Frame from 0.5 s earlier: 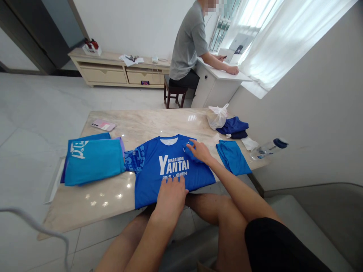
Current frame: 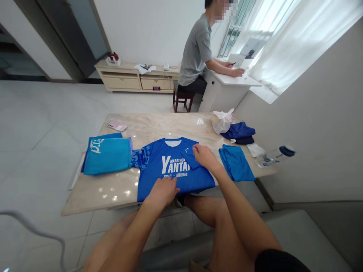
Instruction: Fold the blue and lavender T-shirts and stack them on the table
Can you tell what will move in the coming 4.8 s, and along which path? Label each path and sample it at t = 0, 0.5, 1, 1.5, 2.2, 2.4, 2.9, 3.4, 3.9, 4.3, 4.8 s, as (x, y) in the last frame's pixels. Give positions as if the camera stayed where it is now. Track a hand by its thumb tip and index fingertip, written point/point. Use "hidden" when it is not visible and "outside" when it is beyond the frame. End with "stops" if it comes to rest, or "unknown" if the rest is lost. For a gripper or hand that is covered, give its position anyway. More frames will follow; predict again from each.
royal blue Yantai Marathon T-shirt: (176, 168) (177, 167) (178, 167) (183, 166) (176, 167) (176, 167) (177, 169) (176, 168) (174, 169) (173, 173) (172, 175)
left hand: (177, 189)/(176, 181) (152, 168)/(145, 163) (151, 159)/(142, 159) (171, 165)/(171, 157) (158, 168)/(158, 171) (162, 173)/(161, 174) (166, 169)/(164, 169) (157, 154)/(158, 153) (153, 166)/(151, 164) (151, 166)/(150, 167) (150, 167)/(151, 169)
right hand: (194, 150)/(193, 151) (193, 165)/(193, 164) (197, 164)/(196, 166) (197, 171)/(196, 170) (196, 170)/(195, 167) (193, 171)/(193, 168) (193, 171)/(193, 169) (191, 171)/(191, 168) (184, 167)/(184, 166) (163, 166)/(166, 163) (156, 170)/(159, 171)

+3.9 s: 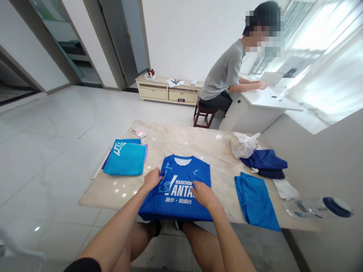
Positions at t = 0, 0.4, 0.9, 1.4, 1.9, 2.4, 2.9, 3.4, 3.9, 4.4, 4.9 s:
royal blue Yantai Marathon T-shirt: (180, 187) (180, 191) (178, 193) (180, 191) (178, 192) (178, 191) (179, 190) (179, 189) (179, 201) (178, 200) (180, 168)
left hand: (161, 178)/(160, 175) (159, 177)/(158, 178) (159, 179)/(159, 180) (159, 180)/(159, 180) (152, 176)/(153, 177) (161, 185)/(164, 179) (162, 187)/(165, 174) (154, 172)/(151, 168) (154, 182)/(150, 182) (153, 181)/(152, 179) (157, 132)/(154, 132)
right hand: (191, 188)/(191, 186) (170, 181)/(174, 178) (163, 183)/(166, 184) (165, 184)/(166, 183) (170, 185)/(170, 183) (187, 179)/(186, 178) (196, 183)/(196, 181) (205, 178)/(209, 175) (208, 189)/(211, 189) (209, 184)/(210, 184) (212, 138)/(214, 138)

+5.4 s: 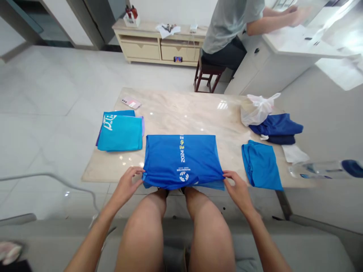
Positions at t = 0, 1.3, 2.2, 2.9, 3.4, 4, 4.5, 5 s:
royal blue Yantai Marathon T-shirt: (183, 161) (182, 165) (182, 165) (179, 163) (175, 163) (174, 161) (168, 166) (168, 166)
left hand: (145, 175)/(142, 174) outside (124, 250)/(132, 230) (208, 183)/(205, 170) (204, 163)/(203, 161) (187, 176)/(191, 167) unknown
right hand: (225, 176)/(224, 175) outside (221, 152)/(220, 153) (211, 165)/(213, 166) (209, 151)/(206, 156) (200, 144)/(199, 145) (174, 147)/(174, 146) (182, 161)/(186, 163)

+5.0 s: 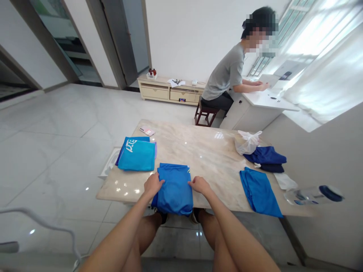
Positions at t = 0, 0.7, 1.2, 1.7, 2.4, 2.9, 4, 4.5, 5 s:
royal blue Yantai Marathon T-shirt: (174, 189) (175, 189) (173, 189) (177, 173) (177, 164) hidden (202, 165) (186, 188) (184, 176)
left hand: (162, 180)/(159, 178) (164, 174)/(163, 173) (163, 184)/(158, 180) (168, 162)/(167, 162) (163, 154)/(161, 156) (164, 164)/(164, 161) (180, 174)/(180, 173) (183, 174)/(178, 161) (177, 168)/(177, 170)
right hand: (189, 183)/(192, 185) (191, 181)/(194, 184) (188, 186)/(192, 186) (193, 165)/(193, 166) (194, 161)/(193, 157) unknown

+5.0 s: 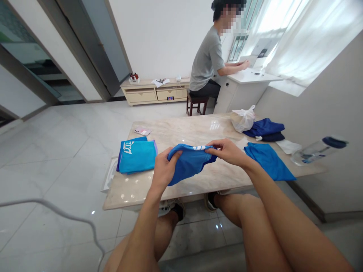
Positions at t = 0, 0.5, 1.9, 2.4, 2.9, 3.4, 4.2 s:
royal blue Yantai Marathon T-shirt: (190, 160) (184, 165) (215, 153) (325, 175) (276, 160) stops
left hand: (181, 149)/(182, 153) (170, 143)/(172, 146) (177, 145)/(179, 149) (224, 161)/(219, 162) (227, 158)/(222, 159) (198, 156)/(197, 159) (152, 167)/(147, 161)
right hand: (203, 150)/(203, 153) (198, 156)/(196, 156) (217, 137)/(219, 141) (343, 159)/(343, 159) (280, 172)/(274, 169) (218, 149)/(213, 151) (199, 163)/(194, 159)

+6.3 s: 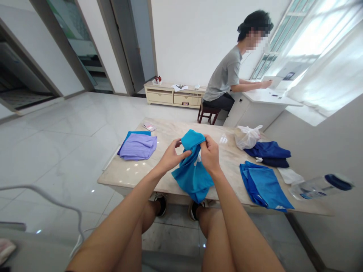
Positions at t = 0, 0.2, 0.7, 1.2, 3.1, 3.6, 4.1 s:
turquoise T-shirt with white print: (193, 168) (190, 165) (193, 160) (186, 175) (197, 121) (216, 166) (188, 170)
left hand: (191, 152)/(184, 141) (195, 149)/(192, 151) (175, 138)/(177, 137) (187, 156)/(189, 157) (30, 8)/(60, 41) (198, 176)/(200, 176) unknown
right hand: (200, 137)/(196, 140) (211, 135)/(206, 140) (226, 137)/(222, 144) (193, 146)/(190, 149) unknown

